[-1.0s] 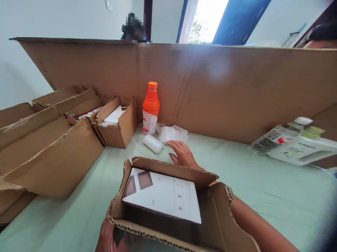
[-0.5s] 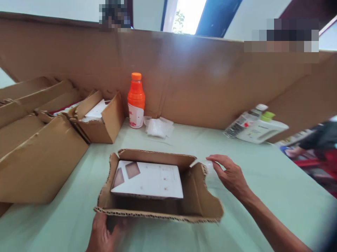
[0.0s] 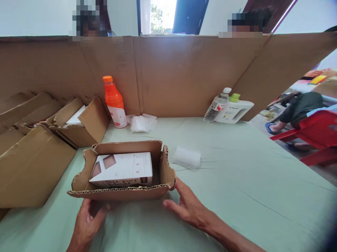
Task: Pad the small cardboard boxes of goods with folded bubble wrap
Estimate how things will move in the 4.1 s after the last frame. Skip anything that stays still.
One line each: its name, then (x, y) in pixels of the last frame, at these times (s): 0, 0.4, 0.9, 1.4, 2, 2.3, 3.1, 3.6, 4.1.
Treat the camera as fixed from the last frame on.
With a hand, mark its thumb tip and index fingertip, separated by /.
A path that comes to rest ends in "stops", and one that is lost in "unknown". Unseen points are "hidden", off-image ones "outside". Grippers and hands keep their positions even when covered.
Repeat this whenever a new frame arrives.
small open cardboard box holding a white carton: (125, 175) (136, 144) (138, 144) stops
bubble wrap strip: (187, 158) (187, 158) (187, 157) (157, 224) (150, 215) (151, 215) (145, 215) (142, 219) (144, 235)
left hand: (107, 199)/(101, 186) (125, 161)/(119, 155) (124, 206)/(122, 191) (154, 224)/(143, 189) outside/(129, 219) (121, 239)/(137, 214) outside/(140, 228) (133, 237)/(138, 218) (133, 244)/(136, 224)
right hand: (165, 201)/(163, 172) (161, 160)/(160, 146) (192, 158)/(187, 158) (171, 210)/(167, 223) (178, 167)/(177, 164) outside/(164, 216) (159, 250)/(151, 245) (161, 251)/(152, 243) outside/(156, 245)

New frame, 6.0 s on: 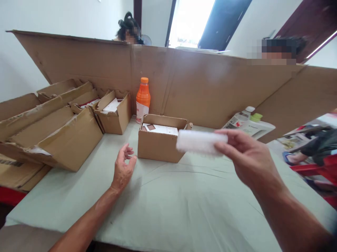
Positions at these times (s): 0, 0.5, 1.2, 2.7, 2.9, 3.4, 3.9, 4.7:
small open cardboard box holding a white carton: (162, 141) (162, 141) (162, 141) (98, 139) (93, 140) (90, 140) stops
bubble wrap strip: (200, 142) (181, 130) hidden hidden hidden hidden hidden hidden
left hand: (133, 156)/(129, 145) (141, 165)/(137, 151) (140, 157)/(133, 144) (108, 178)/(95, 167) (112, 183)/(100, 168) (109, 183)/(97, 169) (111, 194)/(115, 182) (108, 200)/(114, 192)
right hand: (213, 142)/(212, 135) (186, 129)/(183, 130) (188, 159)/(190, 149) (120, 156)/(120, 141) (117, 158)/(116, 144) (113, 167)/(113, 155) (135, 230)/(131, 210) (167, 206)/(163, 195)

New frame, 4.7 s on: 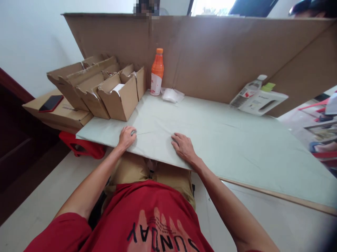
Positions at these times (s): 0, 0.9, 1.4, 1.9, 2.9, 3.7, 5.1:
flat bubble wrap sheet: (101, 88) (101, 88) (101, 88) (101, 88) (101, 88) (101, 67) (171, 94)
left hand: (133, 134)/(137, 131) (146, 113)/(150, 110) (146, 115)/(149, 109) stops
right hand: (173, 141)/(171, 137) (157, 105)/(153, 105) (127, 84)/(129, 85) (123, 82)/(129, 84) (167, 87)/(165, 86) (107, 58)/(110, 62) unknown

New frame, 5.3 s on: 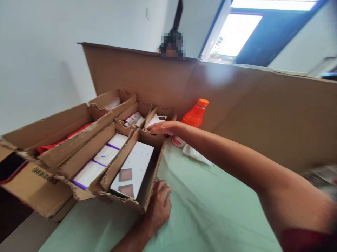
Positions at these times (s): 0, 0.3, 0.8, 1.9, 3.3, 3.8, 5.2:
small bubble wrap roll: hidden (163, 110) (221, 158) hidden hidden hidden hidden
long bubble wrap strip: hidden hidden hidden (147, 95) (229, 162) stops
folded bubble wrap piece: (113, 104) (113, 104) (113, 104) (113, 104) hidden (134, 67) (217, 148)
right hand: (145, 134)/(148, 134) (177, 111)/(172, 110) (226, 172)/(219, 167) (158, 95)/(156, 97) (104, 108)/(106, 106) (140, 85)/(140, 82) (174, 175)/(168, 170)

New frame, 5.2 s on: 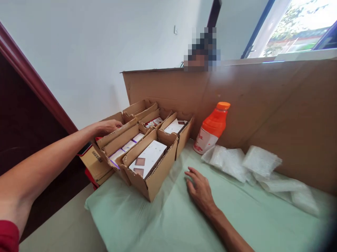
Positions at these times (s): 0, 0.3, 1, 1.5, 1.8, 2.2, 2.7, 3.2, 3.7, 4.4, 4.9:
small open cardboard box holding a white carton: (150, 163) (150, 163) (150, 163) (150, 163) (150, 163) (150, 163) (157, 169) (210, 248) (222, 244) (259, 245) (259, 245)
folded bubble wrap square: hidden hidden (189, 125) (256, 159) (244, 153) (234, 154) stops
right hand: (190, 180)/(185, 174) (190, 183)/(185, 180) (188, 184)/(184, 182) (187, 186)/(185, 184) (188, 186)/(185, 181) (189, 185)/(185, 183) (192, 181)/(186, 178) outside outside outside unknown

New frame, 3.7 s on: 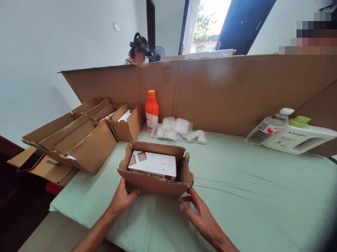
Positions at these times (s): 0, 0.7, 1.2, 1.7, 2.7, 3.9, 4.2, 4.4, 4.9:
small open cardboard box holding a white carton: (155, 172) (174, 164) (174, 163) (156, 160) (167, 153) (167, 152) (171, 151) (174, 151) (173, 145)
long bubble wrap strip: (196, 136) (196, 136) (196, 136) (196, 136) (211, 140) (230, 163) (230, 163) (230, 163) (226, 158)
left hand: (138, 187)/(133, 173) (158, 178)/(151, 165) (154, 174)/(148, 166) (143, 177)/(136, 171) (156, 166)/(151, 162) (156, 167)/(151, 160) (157, 166)/(153, 161) (158, 167)/(153, 161) (158, 164)/(151, 153)
right hand: (180, 201)/(179, 181) (189, 178)/(191, 164) (200, 169)/(199, 152) (193, 171)/(184, 165) (219, 145)/(217, 143) (204, 139)/(200, 135) (206, 145)/(200, 143) (210, 162)/(201, 162) (231, 173)/(215, 164)

